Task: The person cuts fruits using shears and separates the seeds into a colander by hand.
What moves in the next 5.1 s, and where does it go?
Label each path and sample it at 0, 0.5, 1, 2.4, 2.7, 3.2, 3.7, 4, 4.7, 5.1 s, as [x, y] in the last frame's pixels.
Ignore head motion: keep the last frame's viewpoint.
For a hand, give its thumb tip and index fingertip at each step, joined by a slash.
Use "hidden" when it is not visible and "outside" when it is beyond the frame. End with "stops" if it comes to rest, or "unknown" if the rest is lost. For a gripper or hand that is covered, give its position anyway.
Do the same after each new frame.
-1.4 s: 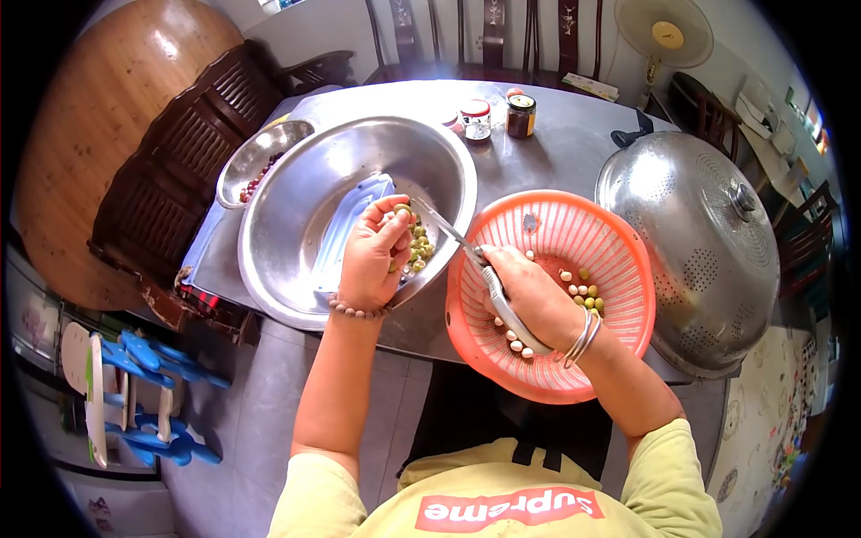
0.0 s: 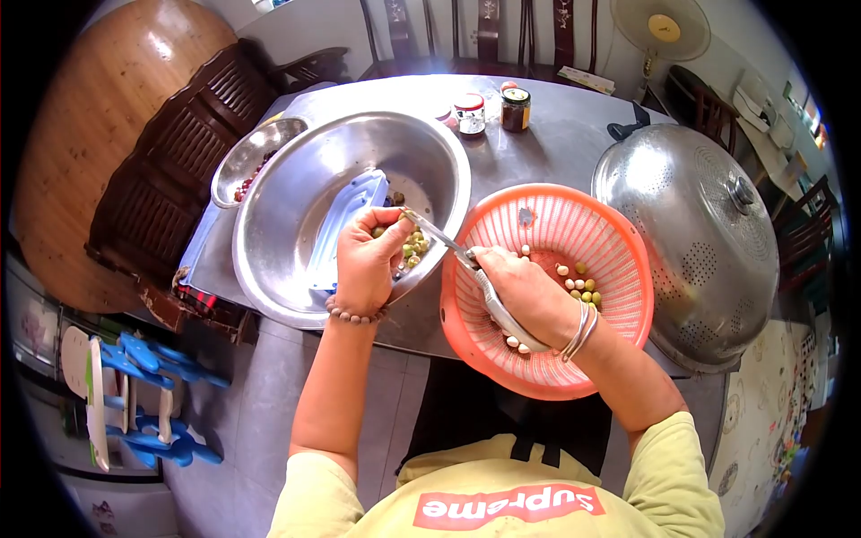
left hand: [407, 220]/[405, 215] [396, 210]/[403, 204] [394, 211]/[395, 206] [390, 208]/[402, 200] [393, 209]/[406, 201] [391, 207]/[407, 199] [394, 209]/[393, 208] [396, 207]/[398, 202] stops
right hand: [492, 280]/[479, 264] [481, 273]/[473, 262] [480, 282]/[472, 253] [479, 277]/[475, 247] [489, 278]/[475, 254] [471, 291]/[468, 282] [474, 281]/[470, 260] [475, 281]/[475, 252] [482, 275]/[477, 272] [467, 301]/[468, 289]

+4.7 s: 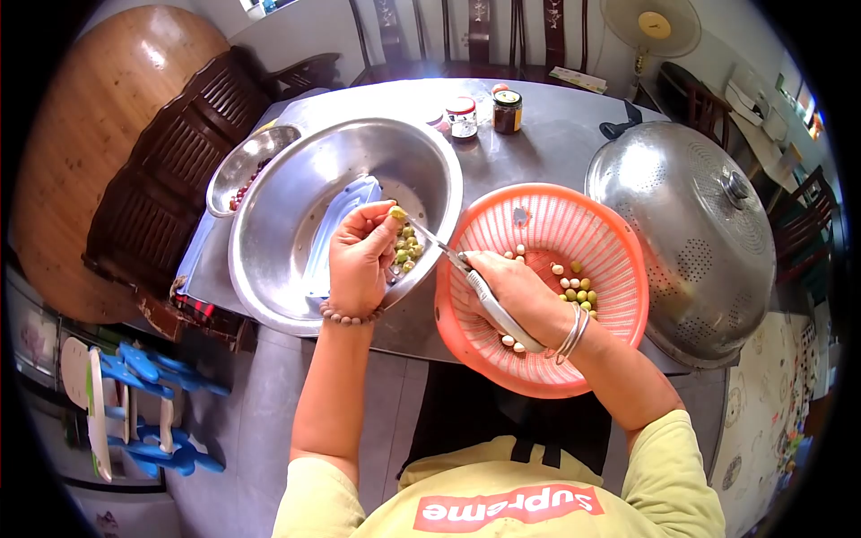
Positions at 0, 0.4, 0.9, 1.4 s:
right hand: [475, 279]/[471, 275] [462, 305]/[462, 293] [467, 286]/[465, 278] [468, 283]/[462, 267]

